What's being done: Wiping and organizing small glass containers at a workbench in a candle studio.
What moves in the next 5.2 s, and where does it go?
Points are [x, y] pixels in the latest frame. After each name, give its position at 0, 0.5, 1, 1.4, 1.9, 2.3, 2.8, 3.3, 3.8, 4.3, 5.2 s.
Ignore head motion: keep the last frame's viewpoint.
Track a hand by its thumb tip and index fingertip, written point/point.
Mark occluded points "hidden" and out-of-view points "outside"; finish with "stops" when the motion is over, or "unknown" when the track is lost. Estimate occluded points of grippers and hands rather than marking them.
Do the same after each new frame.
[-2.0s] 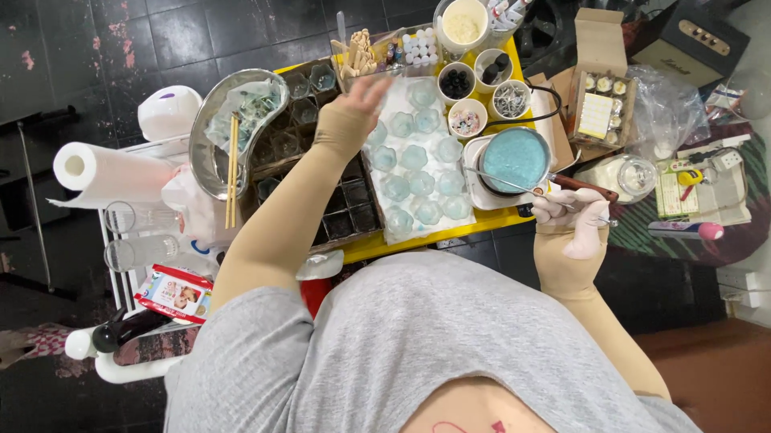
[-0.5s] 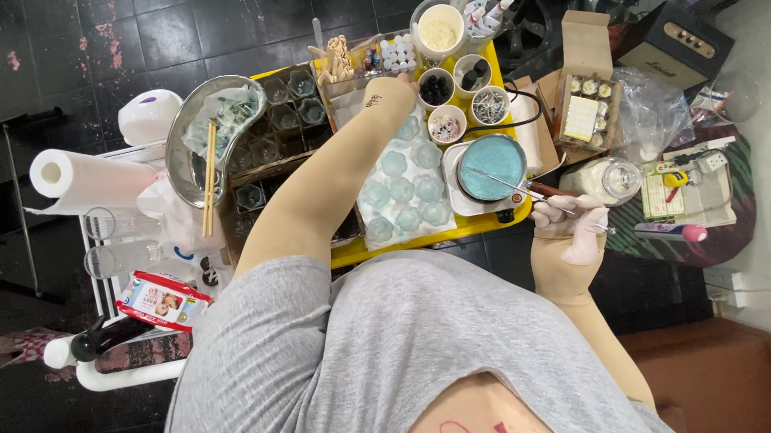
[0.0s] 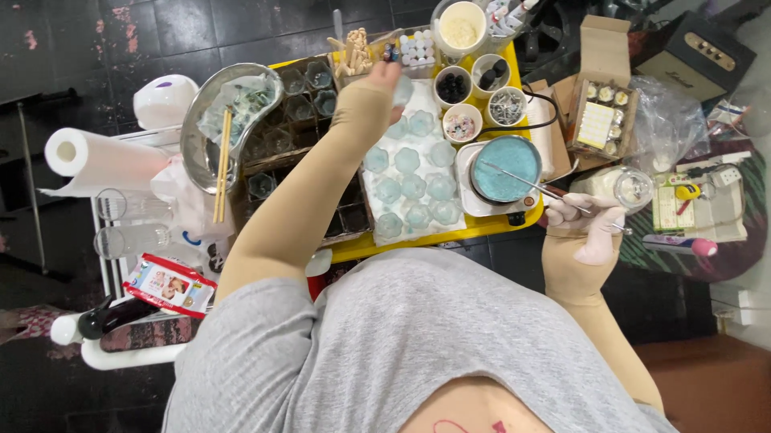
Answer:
long metal stirring spatula: [553, 195] [547, 193] [549, 200] [547, 198] [534, 194] [548, 201] [549, 200] [531, 195] [547, 207] [542, 200] [560, 211]
small blue glass cup: [401, 90] [333, 127] [331, 132] [330, 137] [327, 145] stops
small blue glass cup: [378, 130] [378, 130] [373, 131] [362, 125] [302, 138] [301, 148] stops
small blue glass cup: [396, 126] [396, 126] [396, 126] [396, 126] [396, 126] [396, 126] [388, 118] [346, 170] hidden hidden [343, 181]
small blue glass cup: [376, 159] [376, 159] [376, 159] [376, 159] [376, 159] [376, 159] [376, 159] [376, 159] [379, 157] [356, 183] hidden
left hand: [394, 109]/[393, 72] [351, 138]/[323, 116] [380, 140]/[365, 124] [375, 137]/[352, 115] [320, 139]/[298, 126] [391, 142]/[383, 107] [395, 136]/[383, 107] [358, 182]/[347, 152] [374, 182]/[383, 140] [357, 205]/[351, 174] [420, 136]/[435, 105]
right hand: [624, 212]/[593, 204] [612, 204]/[582, 196] [621, 217]/[589, 204] [618, 216]/[586, 203] [603, 202]/[576, 193] [610, 210]/[581, 198] [620, 216]/[588, 202] [597, 199]/[567, 190] [613, 215]/[582, 204] [613, 206]/[583, 200] [635, 228]/[604, 215]

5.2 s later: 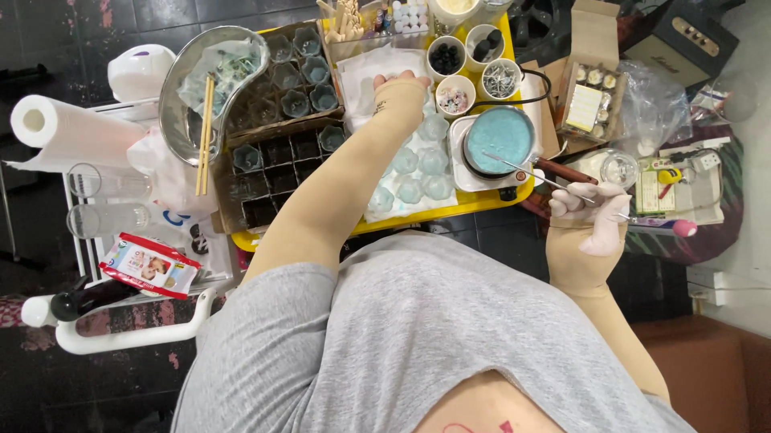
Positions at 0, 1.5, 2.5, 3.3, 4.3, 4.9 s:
long metal stirring spatula: [555, 185] [544, 181] [543, 174] hidden hidden hidden
small blue glass cup: [423, 96] hidden [335, 153] stops
small blue glass cup: hidden [392, 162] hidden [377, 197] stops
small blue glass cup: [379, 198] [379, 198] [379, 198] [341, 178] [347, 178] [347, 178]
small blue glass cup: [398, 142] [398, 142] [398, 142] [398, 142] [434, 134] [377, 179]
left hand: [411, 117]/[427, 85] [386, 183]/[388, 154] [401, 219]/[402, 178] [355, 187]/[340, 162] [343, 208]/[335, 189] [334, 213]/[330, 192]
right hand: [629, 199]/[598, 189] [618, 190]/[589, 180] [609, 179]/[581, 175] [429, 175]/[430, 160] [429, 145]/[460, 116] [393, 187]/[405, 163]

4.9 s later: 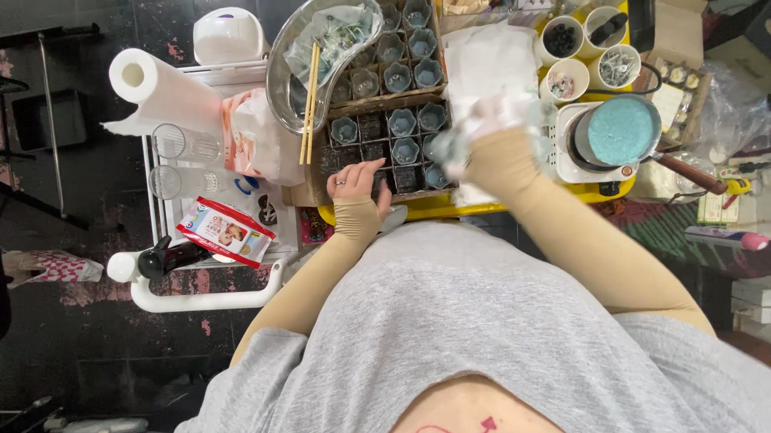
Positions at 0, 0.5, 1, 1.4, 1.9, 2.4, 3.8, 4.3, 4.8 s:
long metal stirring spatula: hidden hidden [588, 115] [615, 123] [625, 123] [616, 123] [580, 123] [647, 113] [679, 143]
small blue glass cup: [446, 149] [412, 181] [404, 173] stops
small blue glass cup: [515, 139] [515, 139] [515, 139] [532, 136] [531, 137] [498, 132] [379, 116] [361, 119] [361, 119]
small blue glass cup: [516, 172] [516, 172] [516, 172] [530, 171] [524, 172] [501, 164] [384, 146] [374, 147] [364, 148]
left hand: [383, 185]/[383, 163] [382, 189]/[385, 164] [483, 204]/[495, 144] [497, 195]/[520, 154] [486, 195]/[514, 169] [477, 189]/[487, 158] [400, 170]/[372, 135] [431, 145]/[413, 112] [520, 194]/[541, 148]
right hand: [450, 164]/[465, 139] [424, 180]/[410, 172] [543, 147]/[546, 119] [565, 162]/[571, 131] [572, 163]/[582, 132] [570, 164]/[576, 132] [544, 165]/[545, 134] [599, 154]/[609, 129] [635, 179]/[647, 154]

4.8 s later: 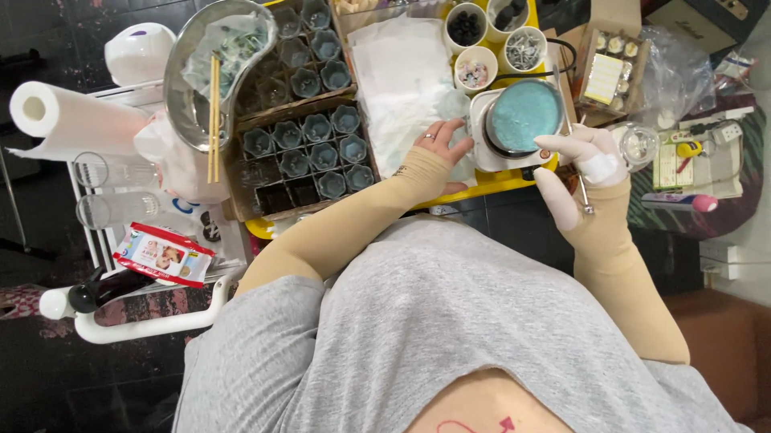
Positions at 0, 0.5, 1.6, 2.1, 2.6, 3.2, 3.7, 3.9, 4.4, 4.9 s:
long metal stirring spatula: [570, 135] [567, 135] [463, 119] [453, 128] [488, 120] [563, 153] [504, 147] [477, 125] [423, 121] [386, 74]
small blue glass cup: [458, 140] [456, 139] [272, 195] [266, 206] [262, 207] stops
small blue glass cup: [460, 171] [459, 170] [292, 210] [283, 205] stops
small blue glass cup: [452, 106] [452, 106] [452, 106] [452, 106] [452, 106] [442, 107] [321, 165] [259, 187] [265, 180] [272, 184]
left hand: [461, 190]/[472, 144] [452, 189]/[467, 154] [330, 203]/[302, 186] [327, 199]/[291, 187] [342, 192]/[306, 171] [448, 130]/[445, 83] [345, 178]/[317, 153] [283, 188]/[247, 178] [283, 182]/[249, 171] [339, 146]/[316, 122]
right hand: [539, 172]/[543, 149] [534, 172]/[538, 142] [447, 160]/[438, 136] [439, 166]/[429, 141] [470, 158]/[463, 136] [593, 207]/[560, 160] [527, 175]/[506, 154] [481, 153]/[469, 139] [427, 151]/[418, 130] [395, 66]/[389, 69]

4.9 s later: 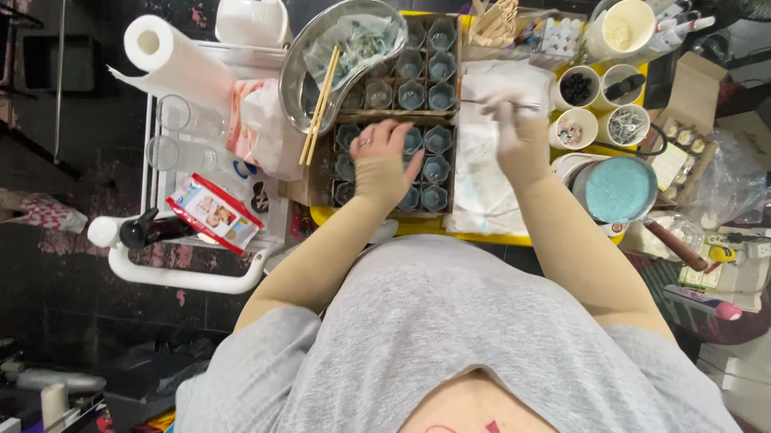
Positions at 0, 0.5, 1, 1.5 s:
long metal stirring spatula: [496, 103] [469, 87] [468, 89] [480, 83]
left hand: [419, 153]/[408, 123] [441, 124]/[432, 90] [431, 115]/[431, 96] [433, 116]/[432, 95]
right hand: [508, 99]/[502, 100] [456, 90]/[455, 93] [457, 96]/[458, 94] [465, 88]/[464, 87]

